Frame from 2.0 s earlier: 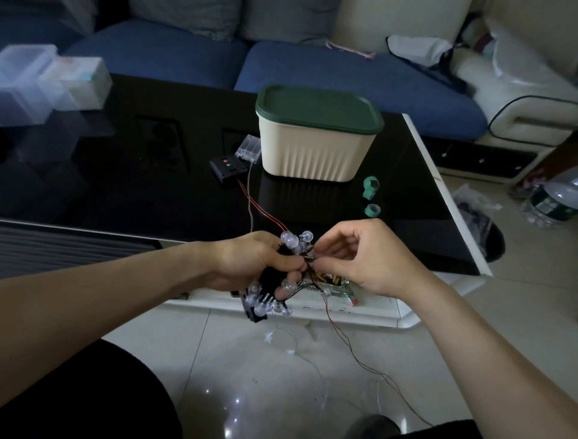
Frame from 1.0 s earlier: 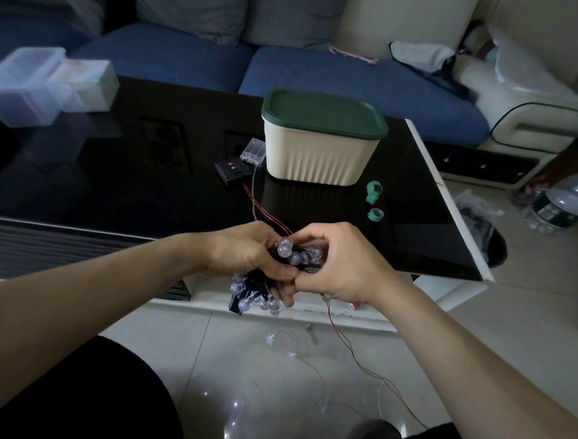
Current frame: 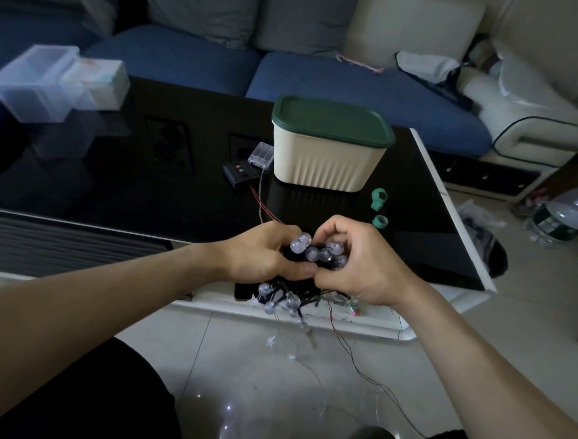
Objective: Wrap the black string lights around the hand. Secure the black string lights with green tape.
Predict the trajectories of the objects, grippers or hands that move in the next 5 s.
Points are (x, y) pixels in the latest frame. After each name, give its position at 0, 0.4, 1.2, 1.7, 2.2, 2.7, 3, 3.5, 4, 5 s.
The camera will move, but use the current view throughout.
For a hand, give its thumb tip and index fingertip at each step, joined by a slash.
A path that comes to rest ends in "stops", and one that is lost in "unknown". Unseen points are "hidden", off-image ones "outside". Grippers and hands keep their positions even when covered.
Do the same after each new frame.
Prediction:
black string lights with clear globe bulbs: (303, 262) (314, 275) (309, 267) (303, 259) (303, 251) (308, 257) (307, 262) (308, 249) (305, 239) (308, 237)
green tape strip: (380, 222) (380, 222) (380, 222) (370, 228) (359, 239) (342, 258) (341, 259) (348, 236) (330, 251) hidden
left hand: (316, 272)/(305, 265) (320, 262)/(316, 272) (316, 247)/(306, 271) (305, 243)/(300, 262) (310, 230)/(305, 247) (321, 240)/(314, 258) (324, 239)/(321, 256) (321, 221)/(312, 245) (307, 215)/(300, 244) (307, 224)/(296, 242)
right hand: (312, 277)/(313, 248) (321, 268)/(318, 248) (385, 232)/(384, 206) (364, 231)/(369, 238) (319, 240)/(314, 242) (329, 223)/(332, 229) (322, 224)/(331, 228) (359, 205)/(351, 217) (316, 233)/(313, 240) (312, 227)/(310, 250)

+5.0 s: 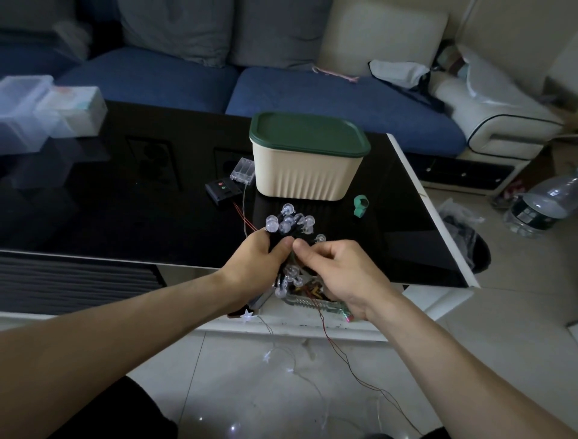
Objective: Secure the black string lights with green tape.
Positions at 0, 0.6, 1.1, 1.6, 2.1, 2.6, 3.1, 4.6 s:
black string lights with clear globe bulbs: (291, 251) (297, 255) (299, 266) (295, 263) (300, 265) (305, 275) (307, 276) (305, 264)
green tape strip: hidden (313, 259) (308, 262) (303, 266) (334, 258) (335, 263) (331, 258) (341, 253)
left hand: (290, 238)/(279, 257) (296, 246)/(300, 266) (301, 257)/(306, 264) (299, 251)/(303, 259) (299, 266)/(306, 266) (289, 289)/(313, 272) (296, 283)/(313, 269) (302, 258)/(303, 257)
right hand: (293, 241)/(294, 264) (303, 265)/(307, 265) (303, 267)/(315, 269) (303, 270)/(294, 267) (306, 271)/(305, 268) (315, 284)/(313, 276) (311, 274)/(315, 267) (312, 269)/(323, 258)

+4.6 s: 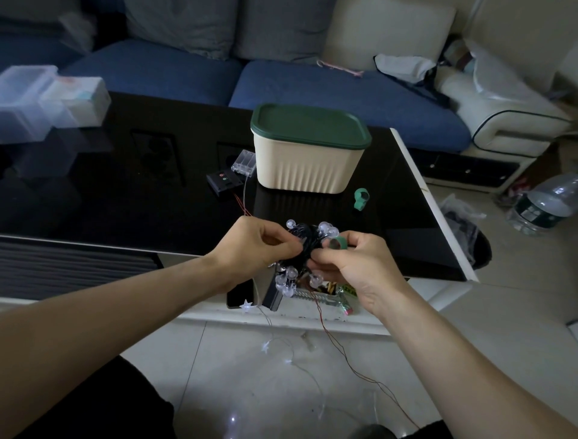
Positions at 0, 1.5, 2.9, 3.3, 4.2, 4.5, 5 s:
black string lights with clear globe bulbs: (303, 253) (295, 249) (294, 273) (292, 280) (291, 296) (308, 289) (302, 292)
green tape strip: (339, 243) (328, 237) (318, 252) (322, 256) (302, 284) (305, 266) (299, 267)
left hand: (299, 247)/(301, 246) (291, 240)/(310, 253) (288, 259)/(303, 268) (297, 259)/(305, 278) (290, 273)/(295, 286) (299, 277)/(299, 279) (289, 278)/(289, 287)
right hand: (310, 258)/(320, 247) (295, 233)/(315, 245) (284, 269)/(308, 260) (286, 275)/(311, 266) (312, 276)/(297, 285) (301, 256)/(301, 258) (292, 252)/(300, 251)

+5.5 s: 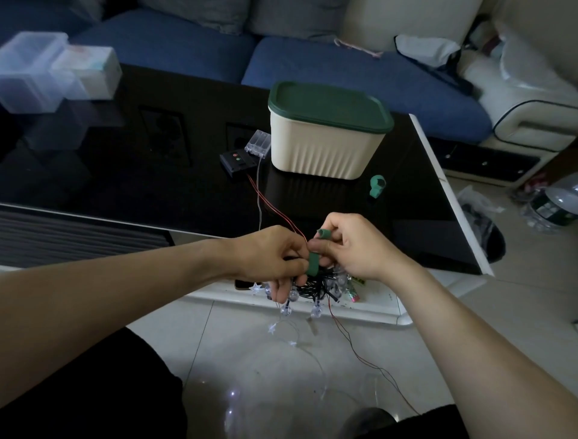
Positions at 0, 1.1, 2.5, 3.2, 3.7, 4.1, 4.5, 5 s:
black string lights with clear globe bulbs: (314, 282) (322, 273) (318, 257) (295, 262) (304, 270) (306, 267) (303, 267) (309, 269)
green tape strip: (314, 258) (318, 248) (315, 249) (288, 234) (299, 246) (305, 229) (299, 223) (301, 232)
left hand: (305, 265)/(306, 270) (317, 262)/(317, 250) (312, 236)/(312, 254) (280, 247)/(291, 252) (290, 259)/(299, 267) (295, 250)/(298, 261) (297, 245)/(300, 259) (314, 251)/(298, 265)
right hand: (305, 244)/(316, 241) (302, 244)/(308, 252) (324, 251)/(312, 217) (291, 240)/(291, 230) (303, 258)/(301, 244) (303, 242)/(306, 238) (300, 233)/(305, 233) (295, 236)/(308, 238)

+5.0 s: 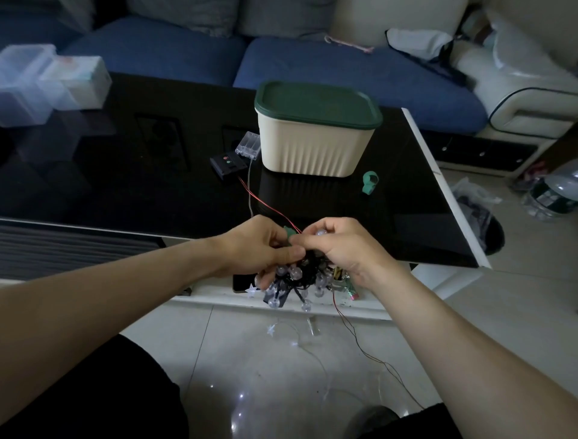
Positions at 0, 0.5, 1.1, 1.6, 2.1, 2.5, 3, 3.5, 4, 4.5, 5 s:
black string lights with clear globe bulbs: (300, 270) (294, 258) (303, 246) (305, 250) (303, 249) (301, 245) (298, 212) (229, 107) (235, 121) (241, 65) outside
green tape strip: (290, 233) (284, 232) (294, 223) (293, 235) (300, 242) (301, 242) (294, 202) (261, 161) (232, 126) hidden hidden
green storage box lid: (318, 105) (318, 105) (318, 105) (318, 105) (318, 105) (318, 105) (318, 105) (318, 99) (311, 98) (325, 44) (417, 32)
left hand: (304, 251)/(289, 266) (293, 245)/(289, 220) (297, 230)/(297, 227) (299, 242)/(293, 255) (304, 241)/(305, 258) (300, 235)/(302, 253) (285, 193)/(292, 213) (247, 102)/(254, 110) (241, 118)/(254, 132) (227, 69)/(237, 79) outside
right hand: (284, 237)/(298, 239) (283, 224)/(289, 238) (290, 250)/(303, 242) (307, 247)/(309, 243) (316, 238)/(298, 228) (316, 239)/(295, 218) (336, 203)/(336, 186) (358, 117)/(371, 126) (318, 128)/(326, 117) (339, 77)/(350, 71) (422, 34)/(426, 41)

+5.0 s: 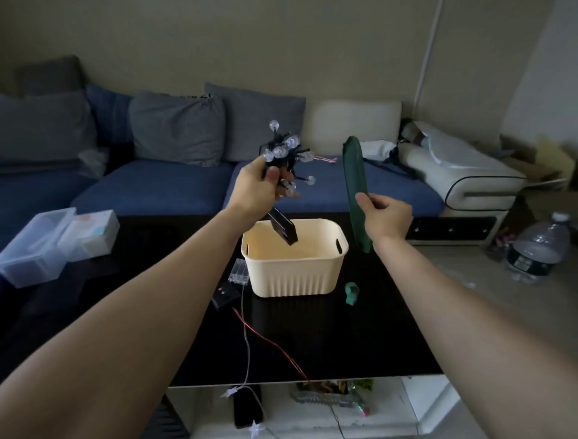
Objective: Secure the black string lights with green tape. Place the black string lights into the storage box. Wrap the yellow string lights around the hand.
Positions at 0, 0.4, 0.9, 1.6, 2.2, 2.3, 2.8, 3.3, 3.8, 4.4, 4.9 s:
black string lights with clear globe bulbs: (282, 161) (297, 231) (287, 258) (270, 256) (270, 256) (270, 256) (270, 256) (270, 256) (270, 256) hidden hidden
green storage box lid: (356, 193) (365, 214) (343, 202) (397, 280) (389, 292) (388, 297) stops
red-yellow wire string lights with black battery box: (224, 295) (224, 295) (224, 295) (224, 295) (224, 295) (224, 295) (220, 300) (248, 318) (226, 340) (249, 404) (271, 406)
left hand: (270, 170)/(283, 175) (287, 235)/(291, 233) (277, 237)/(276, 247) (257, 281)/(256, 258) (245, 343)/(254, 316) (240, 349)/(249, 318) (244, 359)/(239, 333) (233, 312)/(240, 312) (223, 294)/(236, 298) (264, 325)/(270, 348) (269, 322)/(287, 317)
right hand: (360, 194)/(364, 194) (370, 212)/(373, 212) (350, 221)/(355, 218) (376, 282)/(386, 295) (364, 311)/(369, 299) (355, 315)/(354, 306) (273, 347)/(278, 352) (268, 344)/(264, 347) (309, 324)/(309, 339) (323, 337)/(326, 353) (287, 397)/(279, 402)

